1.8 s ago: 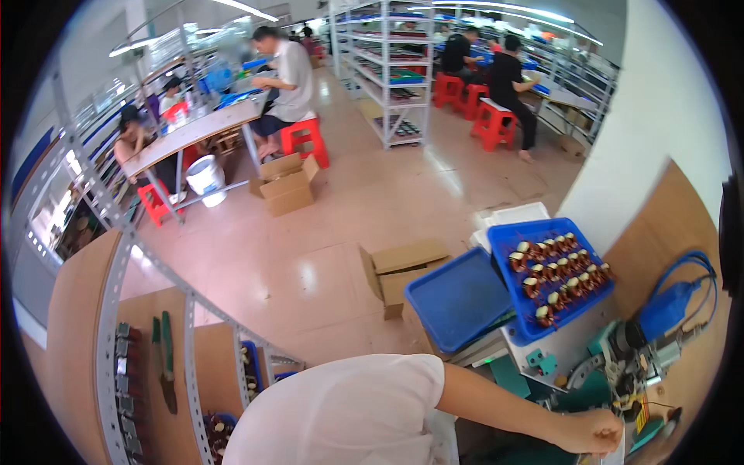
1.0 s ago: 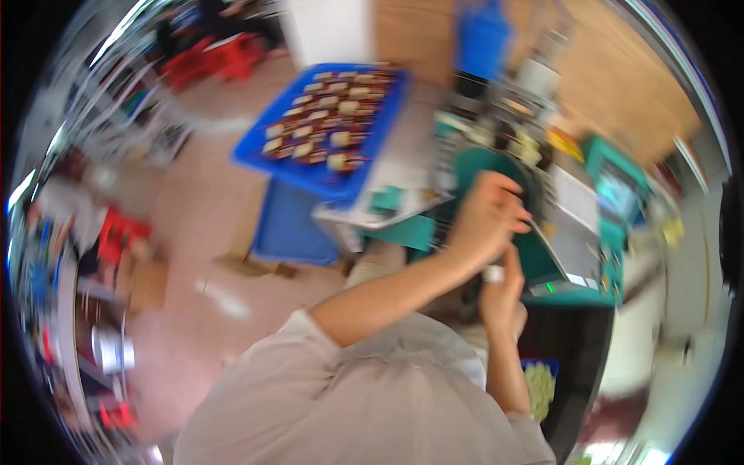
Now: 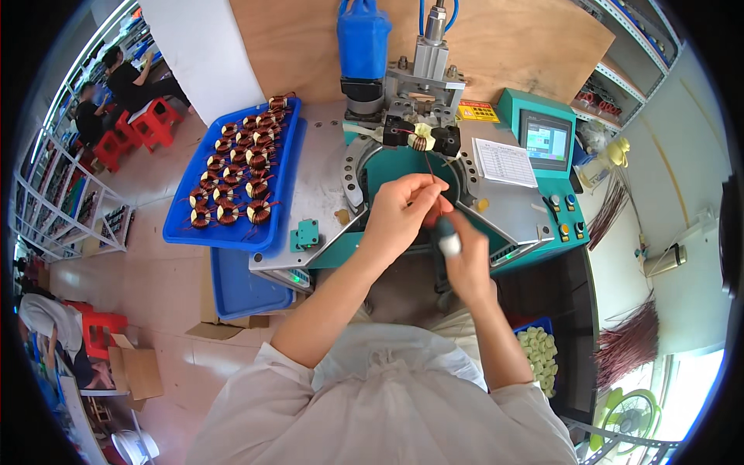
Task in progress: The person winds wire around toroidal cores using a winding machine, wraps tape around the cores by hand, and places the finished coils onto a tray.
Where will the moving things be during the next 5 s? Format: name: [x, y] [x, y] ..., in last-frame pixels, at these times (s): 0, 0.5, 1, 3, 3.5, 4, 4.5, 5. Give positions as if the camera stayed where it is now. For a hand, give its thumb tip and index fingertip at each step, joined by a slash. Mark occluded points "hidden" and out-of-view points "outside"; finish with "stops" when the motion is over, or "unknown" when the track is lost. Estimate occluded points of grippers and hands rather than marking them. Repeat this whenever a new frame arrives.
copper wire strand: [434, 180] [422, 148] [432, 160] hidden hidden hidden hidden hidden
left hand: [434, 186]/[443, 186] [427, 194]/[422, 175] [429, 176]/[437, 169] [447, 283]/[449, 285] [454, 288]/[455, 291] [442, 288]/[442, 283] [430, 277]/[430, 271] [412, 120]/[419, 114]
right hand: [448, 229]/[445, 205] [439, 104]/[430, 93] [455, 179]/[452, 161] [581, 314]/[592, 315] [575, 311]/[587, 294] [563, 264]/[566, 263] [423, 295]/[425, 256] [456, 68]/[439, 37]

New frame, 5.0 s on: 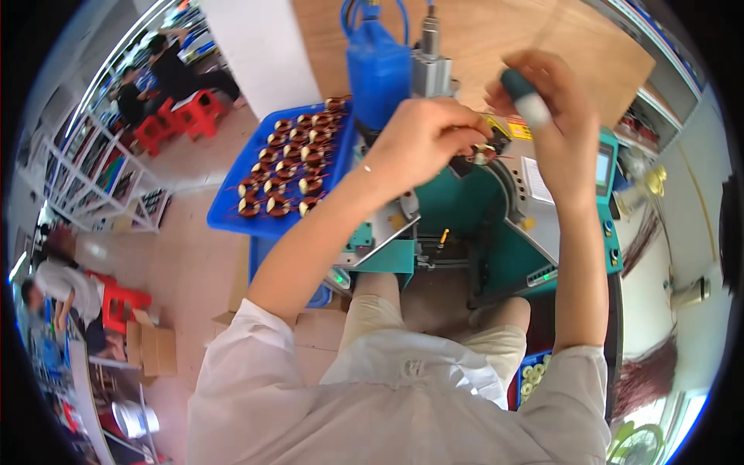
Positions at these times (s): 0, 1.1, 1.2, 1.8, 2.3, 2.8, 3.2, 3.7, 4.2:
copper wire strand: [491, 113] [503, 147] [492, 134] [472, 178] [499, 170] [474, 185] [489, 151] [479, 198] [480, 158]
left hand: [476, 138]/[483, 133] [472, 155]/[464, 146] [473, 159]/[464, 150] [465, 156]/[461, 149] [466, 157]/[459, 149] [474, 155]/[466, 147] [462, 202]/[459, 187] [482, 205]/[484, 205] [480, 216]/[480, 202]
right hand: [522, 94]/[509, 62] [522, 132]/[519, 122] [497, 109]/[492, 97] [467, 204]/[464, 184] [527, 190]/[519, 160] [480, 220]/[479, 194] [524, 143]/[518, 127] [454, 270]/[460, 244] [507, 132]/[494, 123]

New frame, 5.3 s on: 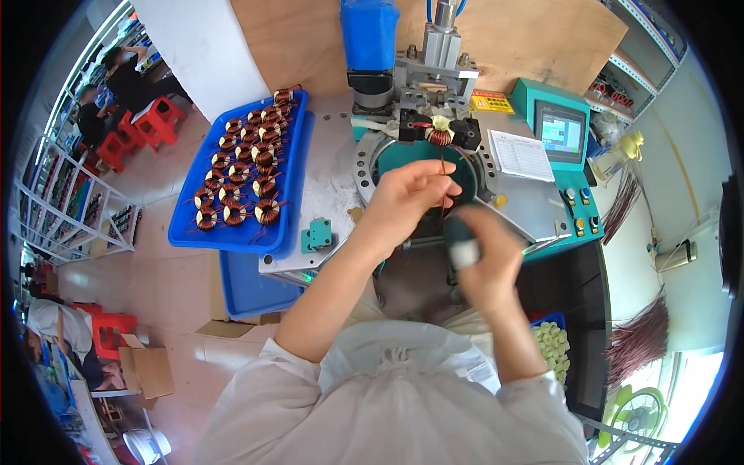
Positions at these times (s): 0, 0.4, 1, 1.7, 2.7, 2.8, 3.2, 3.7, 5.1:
copper wire strand: [444, 174] [464, 163] [442, 168] [437, 137] [436, 134] [435, 136] [440, 135] [446, 158] [432, 161]
left hand: [447, 182]/[454, 168] [460, 172]/[470, 166] [446, 188]/[446, 177] [435, 169]/[430, 148] [433, 179]/[433, 165] [432, 182]/[431, 170] [431, 203]/[433, 192] [433, 207]/[436, 199] [440, 297]/[442, 292]
right hand: [461, 233]/[459, 206] [475, 228]/[467, 201] [498, 197]/[496, 172] [464, 118]/[455, 104] [461, 101]/[446, 95] [467, 107]/[455, 97] [476, 143]/[470, 120] [459, 191]/[458, 175] [436, 187]/[417, 176]

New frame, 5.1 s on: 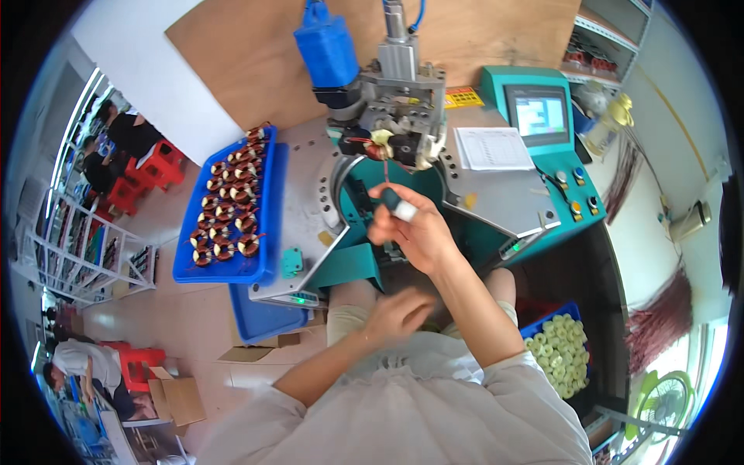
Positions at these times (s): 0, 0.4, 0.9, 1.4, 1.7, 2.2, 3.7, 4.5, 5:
copper wire strand: [386, 174] [387, 156] [379, 159] [370, 182] [365, 186] [367, 221] [390, 211] [383, 147] [385, 108]
left hand: [425, 306]/[426, 301] [387, 181]/[380, 160] [377, 141]/[379, 153] [380, 205]/[380, 204] [373, 211]/[374, 224] [378, 263]/[386, 256] [409, 267]/[412, 258] [443, 321]/[456, 308] [413, 322]/[423, 312]
right hand: [392, 199]/[375, 192] [391, 169]/[387, 157] [383, 171]/[382, 161] [528, 215]/[512, 204] [556, 154]/[557, 128] [545, 138]/[539, 108] [548, 134]/[542, 106] [455, 58]/[411, 55] [370, 48]/[345, 41]

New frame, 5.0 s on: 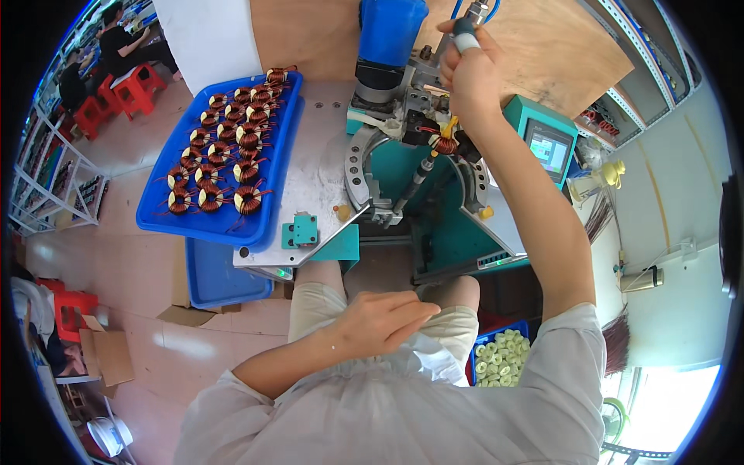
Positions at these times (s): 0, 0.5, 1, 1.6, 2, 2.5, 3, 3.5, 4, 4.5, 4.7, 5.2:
copper wire strand: [449, 105] [456, 148] [459, 165] [441, 146] [453, 163] [437, 143] [436, 143] [428, 157] [420, 147] [417, 163] [423, 171] [424, 147]
left hand: [421, 317]/[437, 309] [421, 211]/[417, 186] [461, 174]/[475, 183] [426, 180]/[422, 159] [451, 171]/[456, 171] [436, 159]/[442, 153] [429, 185]/[425, 167] [427, 157]/[430, 134] [433, 151]/[435, 137] stops
right hand: [461, 44]/[442, 27] [561, 173]/[537, 147] [458, 221]/[461, 193] [503, 160]/[496, 136] [477, 202]/[469, 170] [481, 144]/[472, 122] [482, 130]/[479, 113] [429, 193]/[429, 170] [415, 156]/[420, 141] [411, 152]/[416, 138] [413, 153]/[427, 137] [415, 170]/[421, 153]

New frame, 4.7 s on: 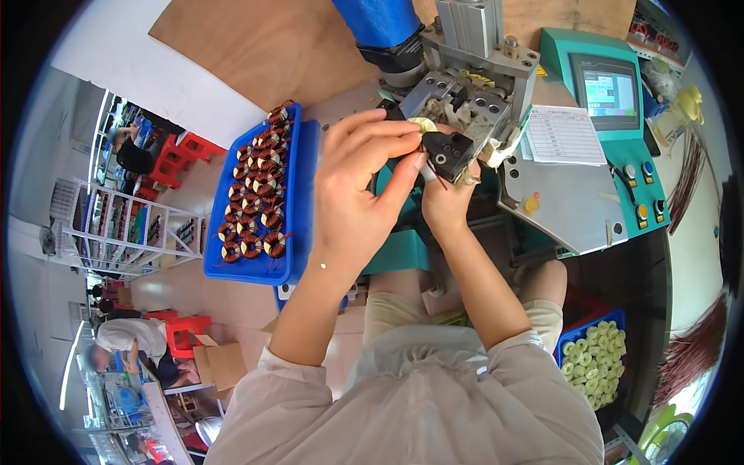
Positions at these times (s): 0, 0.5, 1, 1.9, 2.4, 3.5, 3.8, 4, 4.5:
pale yellow toroidal core: [421, 130] [421, 130] [421, 130] [421, 130] [414, 135] [396, 279] [407, 302] [393, 289] [418, 276]
copper wire strand: [435, 172] [415, 149] [424, 144] [433, 162] [414, 145] [413, 287] [422, 303] [403, 301] [419, 288]
left hand: [414, 158]/[413, 142] [411, 159]/[412, 139] [421, 160]/[421, 136] [423, 163]/[434, 171] [413, 163]/[434, 112] [423, 279]/[399, 245] [430, 293]/[419, 277] [422, 294]/[401, 256] [418, 294]/[413, 225]
right hand: [417, 153]/[426, 129] [424, 174]/[428, 151] [431, 175]/[423, 165] [534, 246]/[523, 230] [658, 204]/[661, 194] [390, 329]/[422, 285] [421, 333]/[430, 320] [417, 350]/[428, 324] [451, 268]/[434, 248]

